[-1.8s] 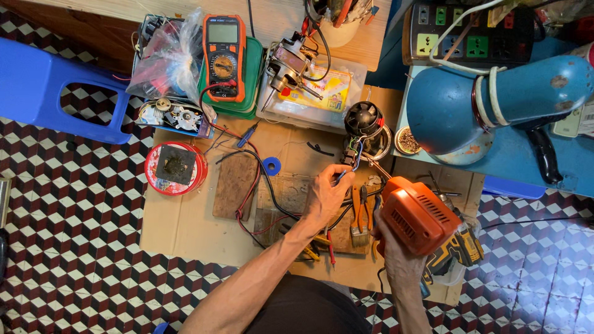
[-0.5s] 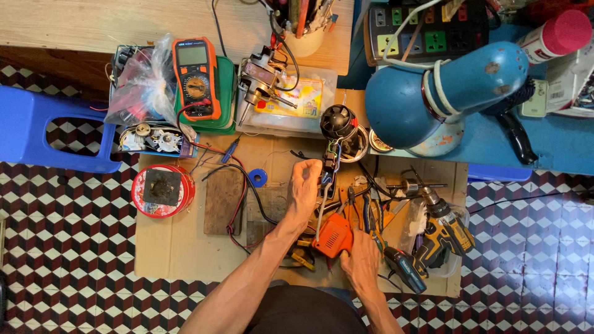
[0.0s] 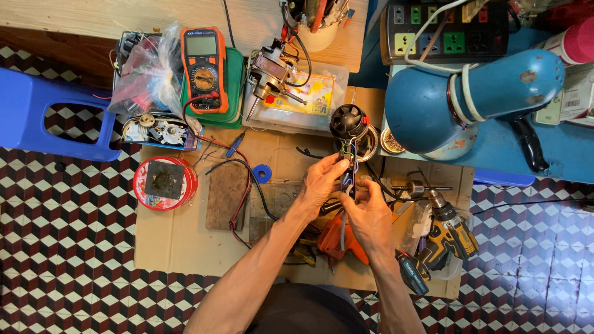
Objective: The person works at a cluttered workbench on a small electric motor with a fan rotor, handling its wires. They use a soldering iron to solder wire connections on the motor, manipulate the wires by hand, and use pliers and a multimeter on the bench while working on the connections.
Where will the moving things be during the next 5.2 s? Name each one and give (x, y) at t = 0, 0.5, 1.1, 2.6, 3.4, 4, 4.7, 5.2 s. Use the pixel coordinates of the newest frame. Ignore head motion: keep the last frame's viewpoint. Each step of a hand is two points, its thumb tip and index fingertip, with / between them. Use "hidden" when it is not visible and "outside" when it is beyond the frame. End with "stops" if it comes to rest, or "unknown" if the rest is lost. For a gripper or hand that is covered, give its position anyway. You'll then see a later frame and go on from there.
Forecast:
black fan motor assembly with handle: (348, 135) (348, 136) (350, 135) (363, 142) stops
short grey cable sleeve: (343, 228) (344, 220) (345, 220) (356, 236) (359, 216) (357, 217) stops
thin blue wire: (355, 161) (361, 154) (359, 161) (370, 165) (369, 165) (373, 169) (370, 164) (370, 162)
left hand: (345, 164)/(349, 158) (346, 165)/(348, 156) (346, 164)/(345, 155) (363, 174)/(360, 166) (363, 173)/(356, 165) stops
right hand: (343, 194)/(357, 182) (370, 166)/(369, 166) (348, 183)/(363, 185) (365, 184)/(375, 191) (374, 179)/(373, 175) (384, 177)/(382, 171) (372, 170)/(374, 174) (374, 171)/(371, 170)

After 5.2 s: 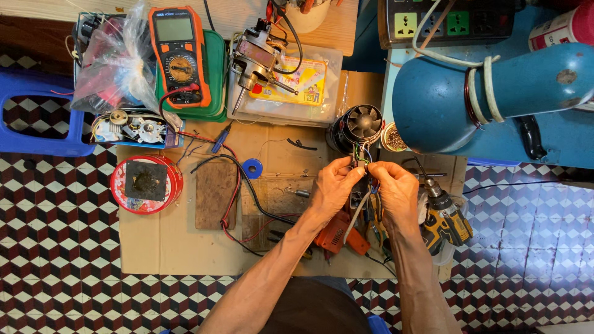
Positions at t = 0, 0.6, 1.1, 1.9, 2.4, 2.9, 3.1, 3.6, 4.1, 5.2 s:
orange soldering gun: (336, 233) (336, 233) (336, 233) (336, 233) (336, 233) (336, 233) (336, 233) (336, 233) (336, 233) (369, 256)
black fan motor assembly with handle: (362, 135) (361, 135) (362, 135) (362, 136) (362, 136) (362, 136) (362, 135) (361, 134) (362, 135) (353, 127)
short grey cable sleeve: (355, 217) (353, 217) (353, 217) (352, 217) (351, 218) (350, 215) (352, 215) (352, 214) (352, 216) (324, 210)
thin blue wire: (368, 157) (369, 159) (371, 161) (369, 159) (368, 158) (367, 157) (367, 157) (373, 157) (372, 167) (351, 157)
left hand: (360, 172)/(350, 159) (359, 170)/(349, 158) (359, 170)/(350, 159) (359, 172)/(352, 159) (360, 172)/(351, 159) (358, 171)/(351, 157) (357, 169)/(352, 153) (357, 164)/(348, 153) (358, 165)/(355, 152) (344, 156)/(343, 148)
right hand: (374, 166)/(370, 165) (374, 174)/(371, 171) (374, 173)/(376, 168) (371, 169)/(369, 168) (371, 166)/(368, 165) (368, 167)/(365, 163) (370, 167)/(366, 164) (385, 165)/(374, 162) (390, 205)/(386, 200) (370, 274)/(387, 244)

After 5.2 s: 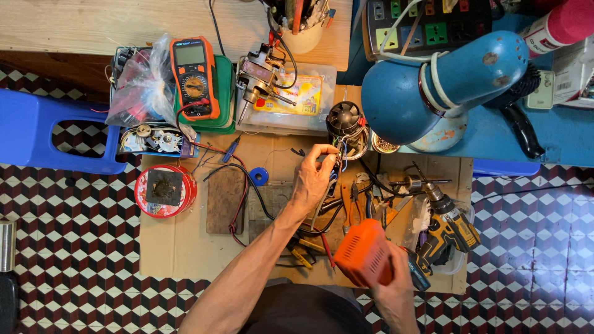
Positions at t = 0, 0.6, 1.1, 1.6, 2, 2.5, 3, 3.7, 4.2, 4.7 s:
orange soldering gun: (364, 253) (401, 221) (404, 213) (398, 208) (394, 203) (390, 202) (392, 199) (390, 198) stops
short grey cable sleeve: (318, 208) (327, 218) (325, 219) (323, 219) (321, 216) (329, 212) (338, 213) stops
left hand: (335, 156)/(335, 150) (338, 172)/(333, 149) (344, 175)/(333, 147) (336, 171)/(332, 147) (337, 172)/(328, 141) (339, 167)/(331, 146) stops
right hand: (367, 273)/(383, 244) (367, 231)/(372, 224) (367, 221)/(389, 196) (363, 221)/(390, 190) (363, 218)/(388, 186) (361, 218)/(385, 188) (364, 215)/(389, 184) (362, 213)/(392, 182) (364, 217)/(391, 187) (364, 212)/(393, 187)

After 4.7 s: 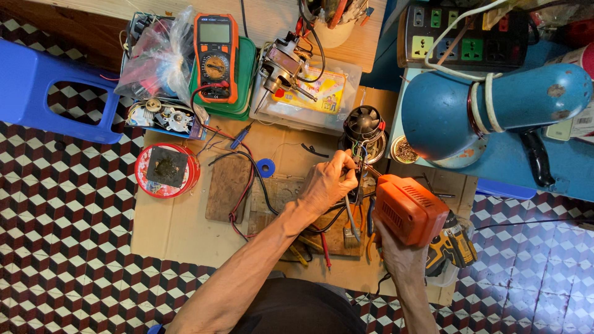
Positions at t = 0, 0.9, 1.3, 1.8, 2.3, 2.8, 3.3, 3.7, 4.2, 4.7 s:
orange soldering gun: (409, 210) (410, 208) (411, 208) (412, 209) (412, 209) (413, 207) (422, 216) (405, 267) (351, 270) (366, 246)
short grey cable sleeve: (351, 218) (352, 217) (353, 217) (353, 216) (352, 217) (352, 217) (353, 210) (349, 207) stops
left hand: (352, 170)/(347, 162) (351, 170)/(349, 161) (353, 171)/(348, 160) (354, 171)/(350, 160) (353, 171)/(350, 158) (352, 171)/(348, 160) (348, 168)/(342, 160) (343, 166)/(337, 160) stops
right hand: (378, 220)/(414, 200) (377, 222)/(402, 202) (378, 225)/(401, 205) (378, 224)/(399, 209) (377, 225)/(401, 208) (378, 223)/(405, 204) (382, 227)/(399, 213) (384, 254)/(392, 240) (358, 281)/(372, 267) (375, 269)/(392, 250)

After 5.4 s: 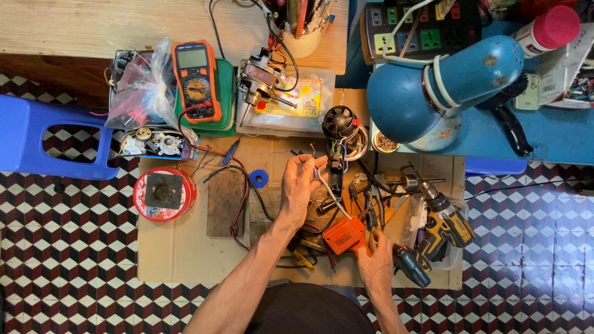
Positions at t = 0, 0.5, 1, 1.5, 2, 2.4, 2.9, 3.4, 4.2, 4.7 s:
orange soldering gun: (345, 236) (337, 250) stops
short grey cable sleeve: (332, 195) (322, 195) (288, 208) (299, 212) (299, 211) (301, 212) (294, 222) (296, 238) (308, 234) (313, 269)
thin blue wire: (316, 173) (302, 177) (266, 188) (285, 190) (286, 185) (292, 186) (287, 198) (299, 226) (317, 234) (328, 265)
left hand: (310, 161)/(311, 158) (295, 166)/(298, 160) (261, 182)/(257, 174) (276, 183)/(279, 178) (273, 181)/(279, 179) (280, 181)/(286, 179) (274, 192)/(281, 187) (294, 210)/(302, 207) (290, 222)/(299, 225) (285, 257)/(294, 267)
right hand: (361, 244)/(373, 230) (343, 188)/(328, 193) (345, 187)/(336, 183) (354, 175)/(343, 169) (336, 165)/(327, 166) (333, 161)/(327, 159) (343, 184)/(333, 183) (309, 218)/(307, 219) (340, 221)/(334, 226) (342, 242)/(346, 253)

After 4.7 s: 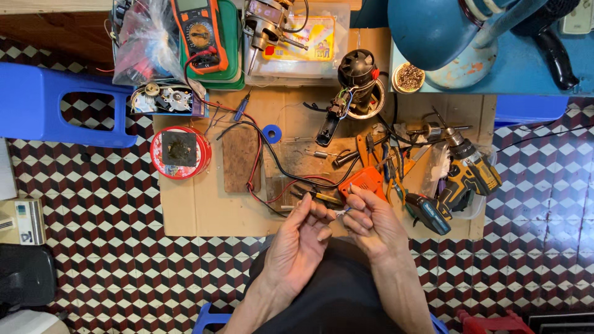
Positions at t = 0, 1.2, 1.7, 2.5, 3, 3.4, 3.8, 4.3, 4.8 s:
short grey cable sleeve: (329, 212) hidden (282, 169) (305, 163) (336, 195) (332, 172) (346, 167) stops
thin blue wire: (345, 211) (388, 148) (355, 154) (313, 160) (304, 155) stops
thin brown wire: hidden hidden hidden (303, 149) (221, 148) (293, 178) (311, 169) (318, 179) (329, 174)
left hand: (301, 201)/(310, 210) (306, 152)/(314, 157) (271, 146)/(288, 145) (296, 137)/(300, 136) (204, 134)/(210, 133) (257, 141)/(269, 139) (278, 151)/(291, 145) (310, 173)/(316, 174) (311, 168)/(314, 169)
right hand: (359, 188)/(363, 199) (393, 156)/(389, 161) (358, 154)/(350, 154) (304, 171)/(305, 168) (329, 192)/(325, 186) (339, 171)/(335, 158) (340, 184)/(330, 192) (344, 185)/(339, 198) (360, 175)/(354, 183)

